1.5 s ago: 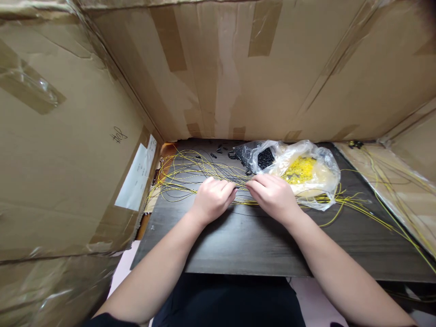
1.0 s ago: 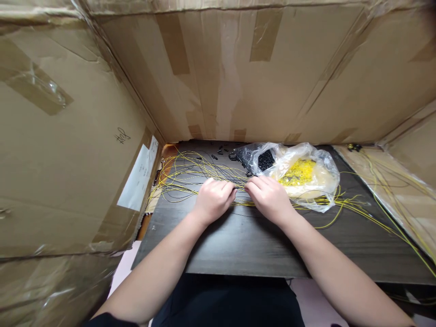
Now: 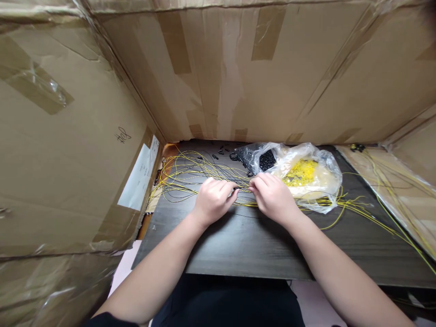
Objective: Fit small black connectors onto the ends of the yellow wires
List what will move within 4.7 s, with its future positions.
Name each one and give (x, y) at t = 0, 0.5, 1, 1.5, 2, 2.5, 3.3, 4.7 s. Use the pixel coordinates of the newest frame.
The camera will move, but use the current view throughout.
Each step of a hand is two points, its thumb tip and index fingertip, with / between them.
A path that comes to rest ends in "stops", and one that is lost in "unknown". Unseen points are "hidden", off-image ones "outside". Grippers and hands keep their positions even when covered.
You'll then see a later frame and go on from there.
small black connector: (236, 189) (233, 186) (235, 185) (237, 184) (239, 183) (228, 175) stops
left hand: (237, 191)/(235, 189) (235, 190)/(234, 187) (238, 190)/(236, 186) (239, 187)/(239, 181) (242, 187)/(237, 185) (235, 181)/(229, 182) stops
right hand: (251, 188)/(253, 190) (254, 188)/(253, 190) (250, 190)/(251, 192) (248, 192)/(247, 193) (243, 197)/(243, 198) (248, 193)/(248, 196) (249, 192)/(247, 193) (243, 201)/(245, 205)

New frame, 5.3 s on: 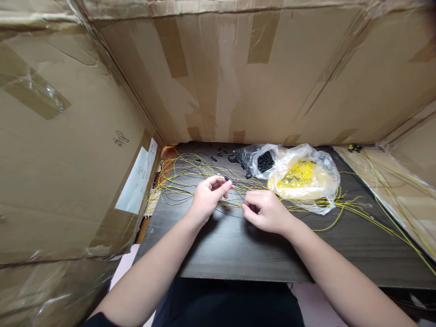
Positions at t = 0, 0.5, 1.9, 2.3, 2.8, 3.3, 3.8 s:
small black connector: (226, 179) (227, 179) (238, 190) (240, 190) (242, 190) (242, 191) (236, 186)
long yellow wire: (240, 206) (245, 207) (246, 223) (248, 223) (249, 224) stops
left hand: (234, 183)/(228, 186) (233, 183)/(228, 186) (239, 193)/(234, 195) (239, 196)/(240, 189) (241, 194)/(241, 191) (244, 196)/(241, 195) (238, 190)/(235, 188)
right hand: (246, 208)/(250, 214) (251, 214)/(262, 218) (244, 196)/(241, 193) (246, 195)/(242, 195) (247, 196)/(244, 195) (247, 197)/(245, 194) (241, 200)/(238, 195)

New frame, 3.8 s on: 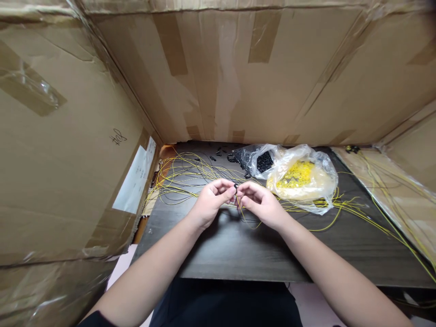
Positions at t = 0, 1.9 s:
small black connector: (236, 186) (184, 161)
long yellow wire: (249, 226) (260, 209)
left hand: (238, 190)/(235, 188) (185, 161)/(184, 162)
right hand: (240, 200)/(237, 195) (370, 137)/(363, 147)

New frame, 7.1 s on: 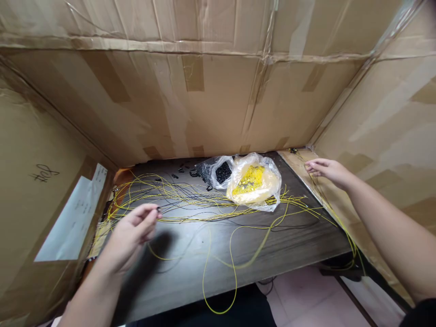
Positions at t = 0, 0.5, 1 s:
small black connector: (158, 209) (178, 204) (166, 205)
long yellow wire: (235, 267) (232, 283) (226, 275)
left hand: (159, 213)/(157, 209) (182, 205)/(179, 207) (171, 204)/(167, 205)
right hand: (309, 165)/(306, 166) (319, 171)/(318, 167) (326, 164)/(324, 165)

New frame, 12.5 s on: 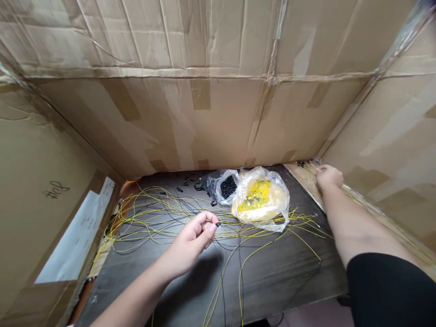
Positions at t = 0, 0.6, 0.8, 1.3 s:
small black connector: (217, 223) (220, 231) (224, 233) (217, 236)
long yellow wire: (218, 286) (220, 292) (221, 311) outside
left hand: (215, 226)/(216, 229) (219, 232)/(219, 234) (222, 235)/(222, 237) (216, 240)/(215, 238)

